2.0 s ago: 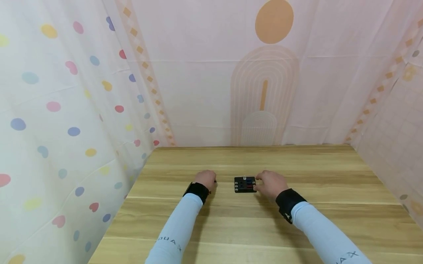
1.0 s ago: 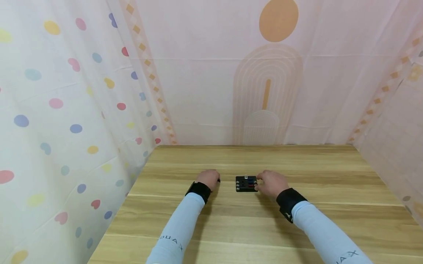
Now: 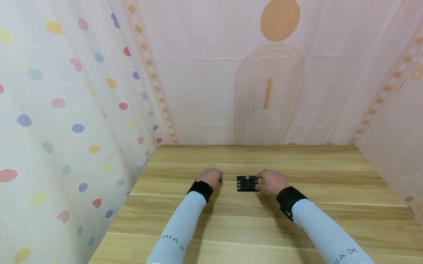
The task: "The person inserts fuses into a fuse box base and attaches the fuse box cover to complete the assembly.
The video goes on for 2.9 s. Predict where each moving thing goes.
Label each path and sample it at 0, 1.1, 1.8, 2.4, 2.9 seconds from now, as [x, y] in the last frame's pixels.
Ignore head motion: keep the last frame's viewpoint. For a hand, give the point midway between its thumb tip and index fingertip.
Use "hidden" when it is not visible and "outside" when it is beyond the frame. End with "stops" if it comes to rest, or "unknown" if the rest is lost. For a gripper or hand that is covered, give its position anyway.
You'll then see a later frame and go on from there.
blue blade fuse: [221, 180] [226, 175] [234, 173] [242, 175] [244, 178]
left hand: [211, 183] [216, 176] [225, 174] [231, 176] [233, 177]

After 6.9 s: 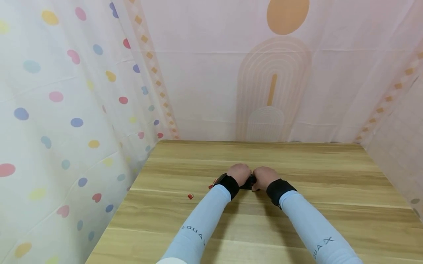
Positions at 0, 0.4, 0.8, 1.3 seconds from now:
left hand: [235, 177] [235, 177] [233, 177] [227, 176]

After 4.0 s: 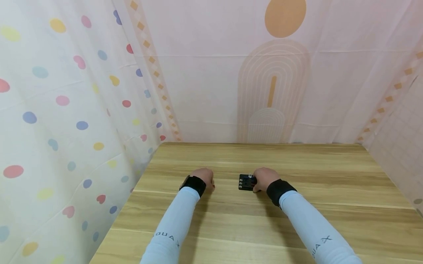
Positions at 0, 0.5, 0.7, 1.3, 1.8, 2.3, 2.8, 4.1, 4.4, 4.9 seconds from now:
red blade fuse: [213, 186] [216, 185] [217, 184] [218, 185] [218, 184] [219, 183] [219, 182] [234, 173] [238, 172] [244, 174]
left hand: [201, 187] [205, 185] [207, 185] [207, 184] [207, 186] [208, 185] [207, 184] [224, 174] [228, 172] [234, 174]

